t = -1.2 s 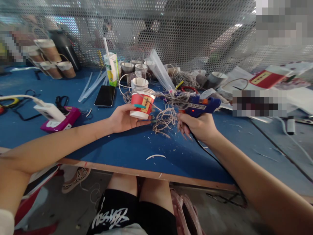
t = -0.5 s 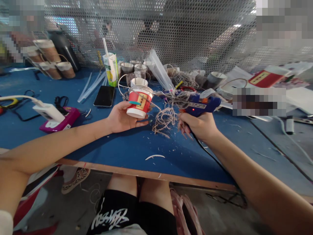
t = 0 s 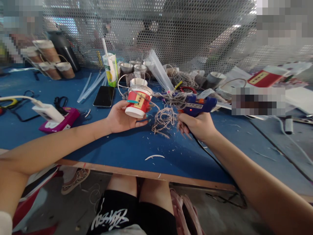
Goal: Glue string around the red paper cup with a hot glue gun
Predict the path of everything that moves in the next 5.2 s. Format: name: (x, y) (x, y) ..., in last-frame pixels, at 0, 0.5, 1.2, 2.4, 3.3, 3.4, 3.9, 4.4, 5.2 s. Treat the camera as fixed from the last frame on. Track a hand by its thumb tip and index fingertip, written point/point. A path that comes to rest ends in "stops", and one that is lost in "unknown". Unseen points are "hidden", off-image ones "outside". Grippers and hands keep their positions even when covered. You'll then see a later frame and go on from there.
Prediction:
red paper cup: (138, 102) (138, 101) (141, 107) (142, 109) (143, 112) (143, 112) (143, 113) (140, 114) (139, 113)
blue hot glue gun: (196, 106) (195, 106) (197, 125) stops
left hand: (130, 102)/(148, 103) (132, 101)/(144, 103) (146, 113)/(147, 107) (148, 118)/(148, 107) (142, 122)/(150, 108) (141, 122)/(150, 108) (139, 123)/(152, 109) (141, 125)/(151, 111) (136, 123)/(150, 113)
right hand: (175, 115)/(183, 123) (189, 113)/(189, 117) (158, 121)/(160, 123) (165, 111)/(159, 121) (186, 94)/(177, 116) (191, 92)/(181, 115) (179, 102)/(169, 123) (188, 95)/(176, 118) (189, 93)/(178, 115)

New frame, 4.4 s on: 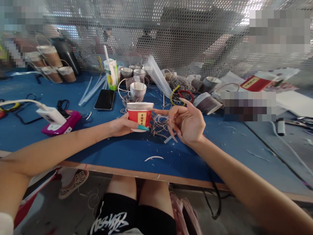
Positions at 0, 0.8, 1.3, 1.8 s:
left hand: (141, 127)/(150, 114) (136, 125)/(149, 115) (139, 119)/(149, 109) (141, 116)/(148, 109)
right hand: (184, 99)/(174, 120) (185, 97)/(175, 117) (170, 109)/(163, 124) (179, 125)/(193, 121)

